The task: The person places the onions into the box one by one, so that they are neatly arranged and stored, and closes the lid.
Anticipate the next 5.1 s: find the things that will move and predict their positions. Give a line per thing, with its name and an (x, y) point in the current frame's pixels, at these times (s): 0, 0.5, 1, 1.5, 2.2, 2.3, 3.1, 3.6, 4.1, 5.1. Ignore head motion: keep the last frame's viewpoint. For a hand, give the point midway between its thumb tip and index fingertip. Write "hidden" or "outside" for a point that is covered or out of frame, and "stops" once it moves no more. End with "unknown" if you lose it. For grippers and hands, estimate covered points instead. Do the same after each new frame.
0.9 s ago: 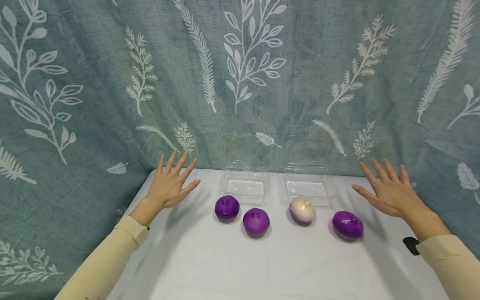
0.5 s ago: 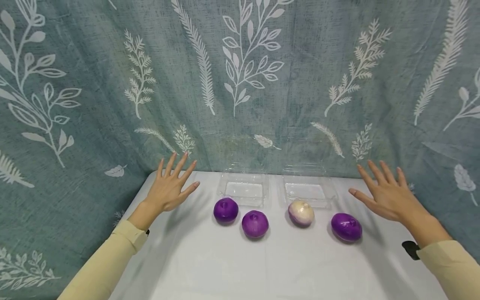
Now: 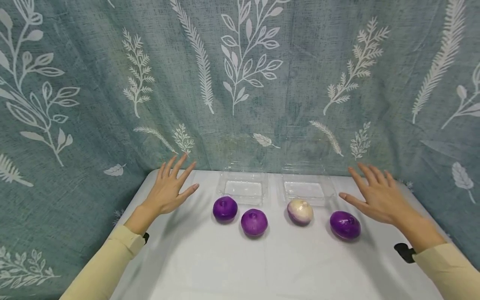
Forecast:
light purple round onion: (254, 223) (254, 223) (254, 223) (254, 223) (254, 223) (254, 223) (254, 223) (253, 223) (254, 223) (246, 192)
left hand: (204, 173) (204, 172) (205, 173) (208, 176) (214, 177) (216, 177) (225, 181) stops
right hand: (347, 180) (335, 184) (318, 189) (302, 195) (275, 206) (270, 209) (258, 215) (258, 215) (258, 215) (251, 187)

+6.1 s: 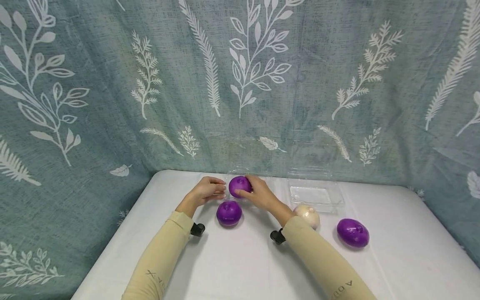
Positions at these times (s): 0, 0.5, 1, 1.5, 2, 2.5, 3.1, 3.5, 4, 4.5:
right hand: (245, 182) (244, 182) (243, 183) (244, 182) (251, 184) (253, 191) (252, 201) (246, 204) (237, 208) (233, 207)

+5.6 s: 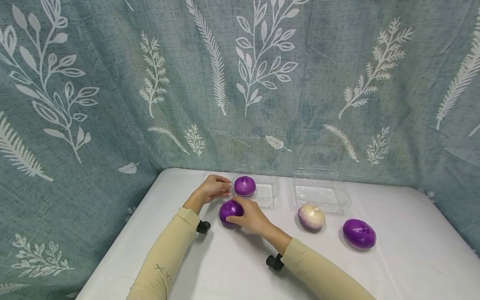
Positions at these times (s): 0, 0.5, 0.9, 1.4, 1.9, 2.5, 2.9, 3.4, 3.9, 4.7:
dark purple round onion: (232, 213) (234, 214) (240, 213) (254, 199) (260, 193) (263, 186) stops
right hand: (236, 205) (237, 206) (243, 206) (258, 193) (264, 187) (267, 181) (268, 179) (270, 181) (271, 181) (282, 161)

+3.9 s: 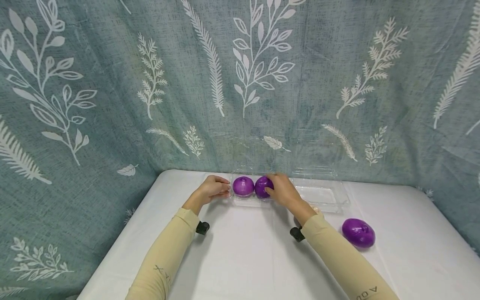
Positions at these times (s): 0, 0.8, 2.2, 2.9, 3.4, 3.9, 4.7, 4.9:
right hand: (270, 181) (280, 161) (282, 151) (284, 164) (283, 174) (283, 184) (281, 192) (280, 193)

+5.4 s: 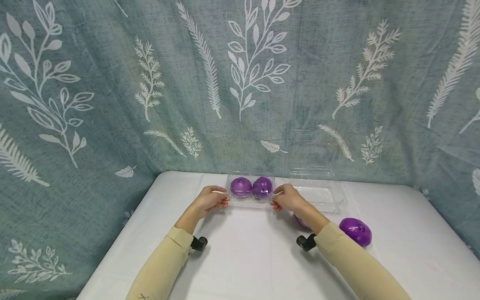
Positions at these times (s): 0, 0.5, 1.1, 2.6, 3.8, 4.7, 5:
purple oval onion: (355, 232) (355, 232) (355, 232) (355, 232) (355, 232) (337, 203) (332, 197)
left hand: (233, 191) (230, 189) (232, 186) (289, 189) (298, 197) stops
right hand: (277, 194) (280, 192) (290, 193) (359, 222) (354, 227) (338, 201) (332, 196)

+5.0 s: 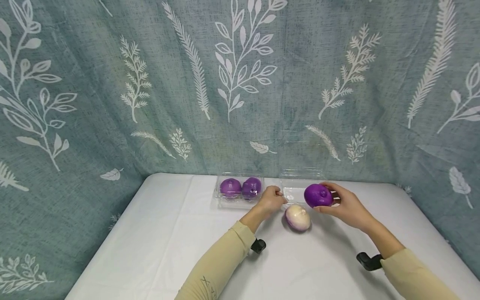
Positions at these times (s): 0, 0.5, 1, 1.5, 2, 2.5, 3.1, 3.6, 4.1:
purple oval onion: (319, 196) (308, 191) (301, 189) (297, 189) stops
right hand: (319, 195) (310, 189) (302, 187) (299, 186) (297, 189) (303, 186) (310, 191) (316, 197) (313, 210)

